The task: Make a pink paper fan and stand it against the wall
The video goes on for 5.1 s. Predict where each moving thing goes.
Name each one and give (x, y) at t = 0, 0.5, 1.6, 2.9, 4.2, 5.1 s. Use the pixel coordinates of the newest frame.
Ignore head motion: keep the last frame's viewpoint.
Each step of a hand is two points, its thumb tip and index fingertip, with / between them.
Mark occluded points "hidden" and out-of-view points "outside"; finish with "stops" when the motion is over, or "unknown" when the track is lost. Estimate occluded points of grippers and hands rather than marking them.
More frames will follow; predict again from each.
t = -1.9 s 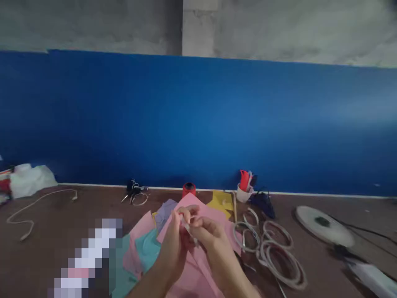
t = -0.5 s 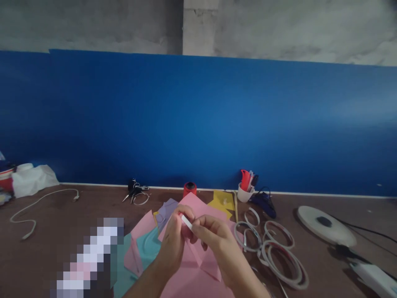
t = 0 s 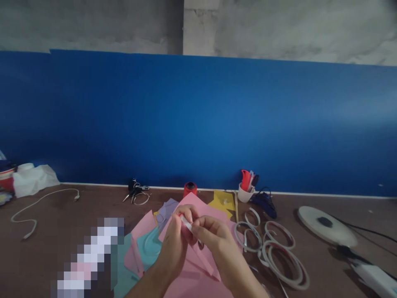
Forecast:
left hand: (173, 209)/(190, 224) (174, 211)/(190, 227) (175, 207)/(188, 228) (176, 211)/(190, 228) (166, 208)/(179, 228) (168, 209)/(178, 227)
right hand: (193, 227)/(196, 238) (192, 226)/(195, 239) (190, 230)/(191, 221) (193, 228)/(194, 237) (189, 228)/(191, 231) (185, 229)/(191, 233)

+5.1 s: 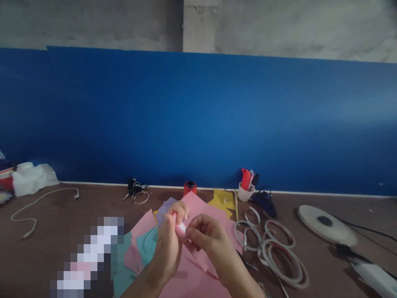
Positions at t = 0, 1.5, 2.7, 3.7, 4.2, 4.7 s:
pleated pink paper fan: (182, 233) (195, 223) (207, 225) (203, 221) (205, 224) (206, 225)
small white tape strip: (182, 227) hidden (210, 226) hidden hidden hidden
left hand: (168, 208)/(177, 226) (200, 215)/(195, 231) (202, 230)/(204, 218) (201, 225)/(202, 225) (203, 228)/(206, 227) (205, 230)/(207, 226)
right hand: (185, 228)/(191, 232) (200, 226)/(207, 232) (218, 230)/(217, 231) (206, 220)/(203, 227) (208, 224)/(206, 230) (208, 225)/(206, 231)

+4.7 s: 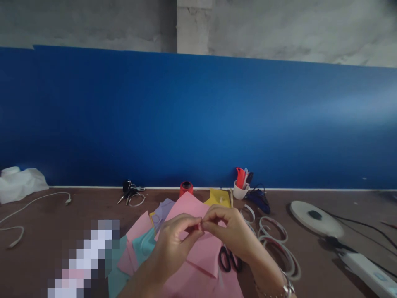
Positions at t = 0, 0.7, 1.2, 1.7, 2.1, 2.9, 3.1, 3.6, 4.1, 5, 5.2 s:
pleated pink paper fan: (202, 224) (201, 224) (200, 223) (198, 218) (168, 199) (146, 211) (146, 216) (144, 228) stops
square pink paper sheet: (202, 246) (202, 246) (202, 246) (202, 246) (202, 246) (187, 251) (187, 254) (191, 249) (191, 241) stops
black-handled scissors: (227, 256) (227, 256) (227, 256) (227, 256) (227, 256) (227, 256) (227, 256) (227, 256) (233, 240) (245, 254) (245, 254)
left hand: (201, 229)/(203, 225) (200, 229)/(204, 226) (201, 227)/(204, 227) (194, 221)/(196, 215) (166, 203)/(164, 198) (135, 219)/(133, 220) unknown
right hand: (204, 224)/(202, 230) (205, 223)/(203, 230) (208, 224)/(208, 231) (220, 210)/(220, 215) (250, 202)/(249, 210) (216, 276)/(208, 280) (213, 275)/(204, 280) (214, 266)/(204, 271) (236, 258)/(226, 253) (216, 266)/(213, 270) (213, 269)/(209, 272)

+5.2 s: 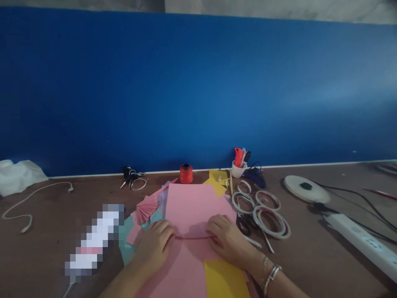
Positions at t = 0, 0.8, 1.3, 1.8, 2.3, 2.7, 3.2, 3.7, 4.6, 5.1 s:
left hand: (172, 235)/(174, 241) (170, 231)/(169, 239) (169, 231)/(168, 238) (182, 238)/(194, 235) (180, 239)/(191, 236) (161, 241)/(176, 241) (157, 231)/(165, 235) (175, 239)/(179, 243) (176, 232)/(179, 236) (172, 231)/(177, 233)
right hand: (215, 236)/(211, 238) (217, 226)/(220, 234) (218, 227)/(221, 234) (216, 231)/(204, 229) (216, 236)/(202, 237) (239, 235)/(220, 235) (234, 232)/(223, 233) (211, 235)/(213, 240) (216, 229)/(214, 234) (215, 227)/(215, 229)

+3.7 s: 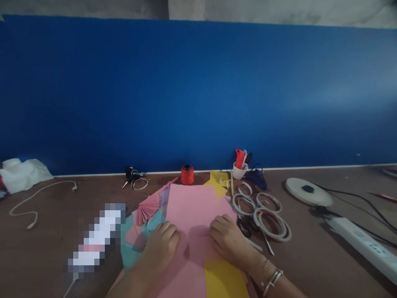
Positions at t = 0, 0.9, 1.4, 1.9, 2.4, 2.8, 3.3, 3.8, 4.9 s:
left hand: (175, 238)/(179, 243) (176, 232)/(179, 236) (172, 230)/(177, 232) (189, 242)/(192, 243) (181, 248)/(192, 231) (175, 247)/(191, 231) (181, 239)/(188, 238) (183, 237)/(187, 238) (185, 243)/(191, 230)
right hand: (211, 235)/(213, 240) (216, 230)/(214, 235) (215, 227)/(215, 230) (207, 240)/(206, 242) (213, 247)/(201, 236) (225, 242)/(215, 239) (219, 233)/(218, 239) (213, 231)/(211, 235) (212, 239)/(204, 232)

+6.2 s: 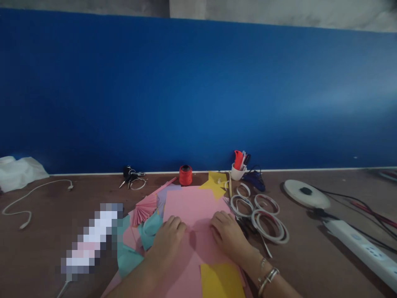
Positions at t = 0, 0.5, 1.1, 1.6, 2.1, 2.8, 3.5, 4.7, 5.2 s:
square pink paper sheet: (190, 211) (190, 210) (191, 211) (191, 210) (191, 210) (192, 210) (179, 195) (174, 191) (178, 205)
black-handled scissors: (242, 225) (242, 225) (242, 225) (242, 225) (242, 225) hidden hidden (225, 209) (230, 210)
left hand: (180, 231)/(184, 235) (183, 243)/(191, 230) (171, 238)/(176, 236) (177, 233)/(184, 234) (180, 238)/(188, 227) (164, 231)/(171, 233) (185, 219)/(184, 236) (178, 212)/(179, 216) (196, 235)/(196, 248)
right hand: (215, 225)/(213, 231) (208, 243)/(196, 229) (219, 232)/(214, 235) (219, 228)/(212, 231) (215, 235)/(200, 223) (221, 224)/(220, 231) (224, 222)/(221, 229) (228, 217)/(222, 211) (210, 226)/(206, 230)

